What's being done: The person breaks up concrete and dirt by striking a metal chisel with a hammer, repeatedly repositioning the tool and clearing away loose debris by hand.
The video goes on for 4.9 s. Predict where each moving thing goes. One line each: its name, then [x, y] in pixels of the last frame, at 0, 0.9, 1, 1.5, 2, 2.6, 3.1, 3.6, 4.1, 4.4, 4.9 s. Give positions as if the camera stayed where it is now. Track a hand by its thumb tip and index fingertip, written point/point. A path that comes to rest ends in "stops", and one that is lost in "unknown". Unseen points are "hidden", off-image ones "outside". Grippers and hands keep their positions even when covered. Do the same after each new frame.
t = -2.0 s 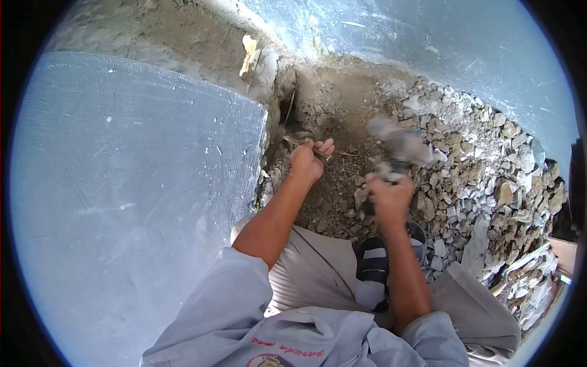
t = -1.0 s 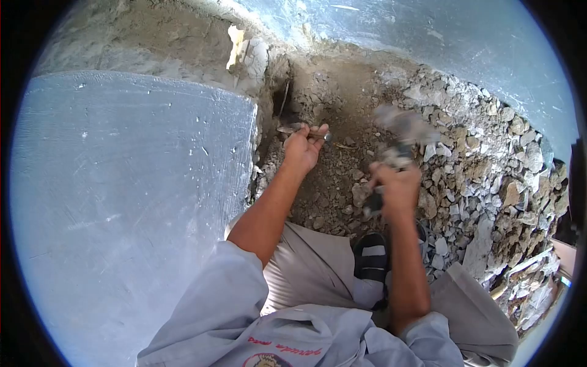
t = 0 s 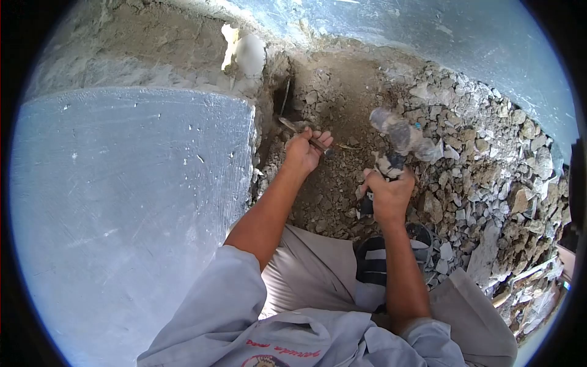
hammer with taped handle: [396, 154] [353, 141] [376, 123] [360, 139] [349, 145] [349, 144] [348, 122] [320, 121] [350, 119] [344, 114] [333, 103]
metal chisel: [305, 136] [298, 122] [302, 121] [284, 123] [285, 123] [284, 120] [288, 104] [288, 104] [295, 97] [290, 96] [290, 97]
left hand: [308, 129]/[312, 129] [296, 114]/[301, 115] [306, 116]/[310, 116] [280, 120]/[283, 119] [283, 121]/[284, 119] [280, 118]/[284, 116] [281, 101]/[285, 96] [285, 101]/[295, 95] [290, 97]/[297, 92] [283, 94]/[288, 89] [283, 95]/[288, 92]
right hand: [369, 170]/[374, 168] [336, 161]/[340, 157] [355, 141]/[359, 139] [349, 159]/[355, 156] [343, 165]/[348, 161] [343, 165]/[348, 160] [331, 136]/[339, 131] [311, 131]/[318, 126] [337, 132]/[344, 129] [331, 127]/[339, 124] [321, 116]/[329, 110]

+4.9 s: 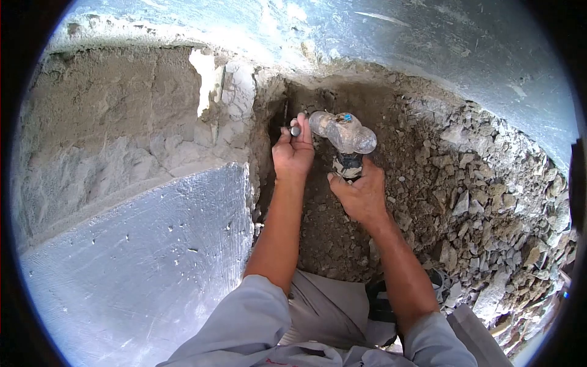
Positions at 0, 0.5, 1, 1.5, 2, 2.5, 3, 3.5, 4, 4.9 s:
hammer with taped handle: [348, 155] [352, 166] [358, 161] [339, 171] [308, 162] [316, 158] [325, 153] [319, 157] [317, 159] [314, 153]
right hand: [334, 176]/[343, 164] [340, 186]/[346, 179] [340, 182]/[347, 170] [324, 183]/[329, 172] [314, 185]/[322, 173] [322, 183]/[329, 175] [327, 175]/[334, 171] [322, 179]/[329, 173] [318, 186]/[326, 179] [319, 175]/[327, 167]

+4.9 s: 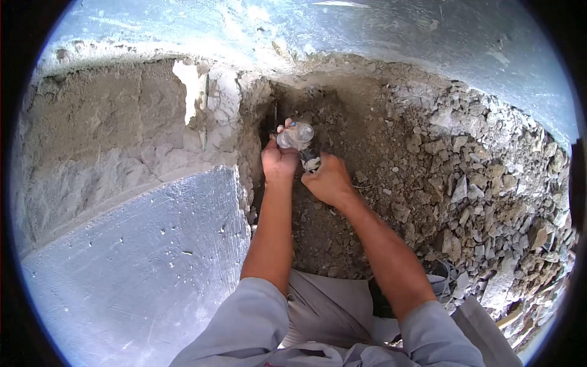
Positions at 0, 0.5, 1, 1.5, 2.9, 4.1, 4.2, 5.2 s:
hammer with taped handle: [304, 150] [358, 163] [344, 162] [343, 166] [306, 157] [349, 178] [349, 175] [303, 156]
metal chisel: [275, 137] [285, 129] [286, 131] [283, 137] hidden [282, 132] [281, 132] [275, 138]
left hand: [271, 134]/[279, 127] [279, 126]/[286, 121] [279, 132]/[285, 123] [275, 132]/[279, 132] [274, 133]/[284, 129] [270, 128]/[281, 128] [269, 129]/[281, 128] [283, 140]/[293, 130]
right hand: [310, 172]/[318, 164] [348, 192]/[355, 186] [336, 188]/[344, 180] [331, 190]/[342, 180] [306, 186]/[313, 176] [335, 200]/[342, 189] [335, 199]/[342, 188] [306, 174]/[315, 167]

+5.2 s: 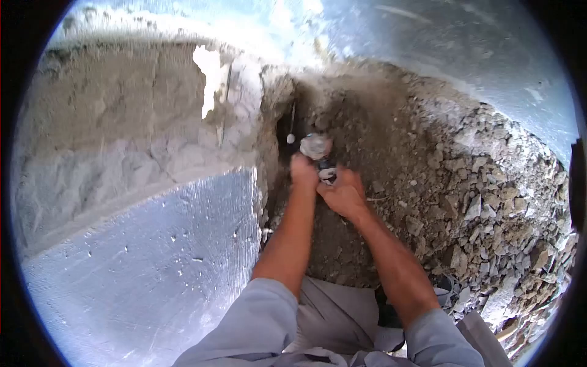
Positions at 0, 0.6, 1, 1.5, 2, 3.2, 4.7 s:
hammer with taped handle: [322, 161] [370, 183] [402, 187] [422, 183] [399, 185] [392, 173] [408, 179]
metal chisel: [291, 139] [291, 139] [328, 127] [347, 149] [316, 140] [314, 137] [313, 133]
left hand: [298, 141]/[309, 132] [283, 131]/[289, 128] [341, 129]/[347, 125] [341, 140]/[348, 137] [322, 139]/[326, 134] [317, 135]/[321, 129] [311, 131]/[317, 126]
right hand: [325, 180]/[333, 173] [363, 210]/[371, 204] [383, 208]/[389, 200] [400, 203]/[406, 195] [383, 207]/[387, 201] [374, 197]/[379, 190] [368, 180]/[372, 179]

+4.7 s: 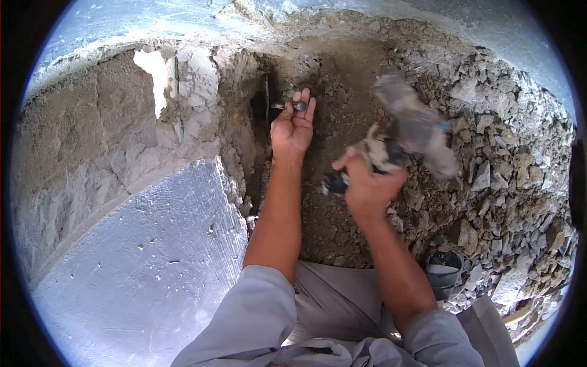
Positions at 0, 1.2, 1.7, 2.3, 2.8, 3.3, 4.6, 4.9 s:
hammer with taped handle: [396, 147] [319, 125] [319, 128] [321, 124] [308, 127] [320, 130] [343, 137] [316, 117]
metal chisel: [289, 106] [283, 105] [283, 106] [283, 107] [282, 108] [285, 111] [287, 117] [285, 120]
left hand: [286, 105]/[292, 99] [288, 101]/[298, 95] [286, 102]/[298, 97] [281, 106]/[293, 98] [282, 108]/[295, 104] [288, 108]/[297, 105] [277, 110]/[286, 113] [282, 110]/[290, 111]
right hand: [346, 153]/[352, 151] [305, 150]/[311, 150] [307, 154]/[310, 151] [308, 150]/[312, 148] [301, 148]/[304, 147] [307, 154]/[309, 157] [328, 166]/[334, 162] [313, 140]/[315, 142]

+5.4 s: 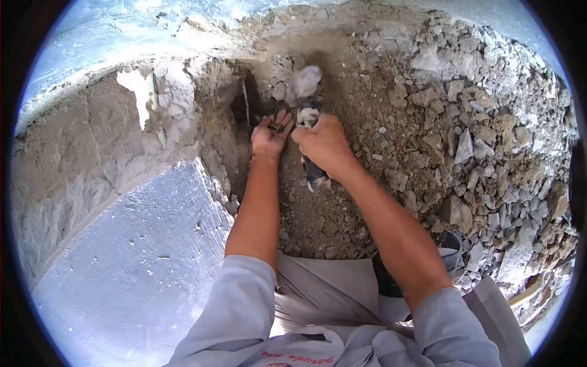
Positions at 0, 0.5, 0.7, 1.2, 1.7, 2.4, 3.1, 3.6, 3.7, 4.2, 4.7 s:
hammer with taped handle: [307, 107] [305, 97] [311, 93] [325, 122] [283, 128] [299, 128] [290, 100] [285, 117] [289, 108] [297, 99] [306, 147]
metal chisel: [271, 125] [269, 124] [270, 122] [266, 115] [258, 116] [263, 119] [262, 119] [266, 123] [269, 125] [270, 128] hidden
left hand: [267, 118]/[272, 116] [267, 116]/[268, 115] [272, 112]/[270, 114] [261, 109]/[262, 109] [251, 109]/[255, 106] [252, 113]/[266, 112] [253, 129]/[244, 107] [263, 128]/[253, 113] [262, 128]/[251, 115] [271, 125]/[252, 115] [267, 134]/[260, 115]
right hand: [303, 133]/[307, 134] [303, 129]/[308, 132] [309, 124]/[315, 126] [305, 147]/[309, 146] [281, 151]/[285, 149] [299, 157]/[309, 145] [282, 134]/[298, 119] [285, 137]/[297, 128] [294, 129]/[306, 116] [294, 129]/[308, 115] [308, 172]/[318, 161]

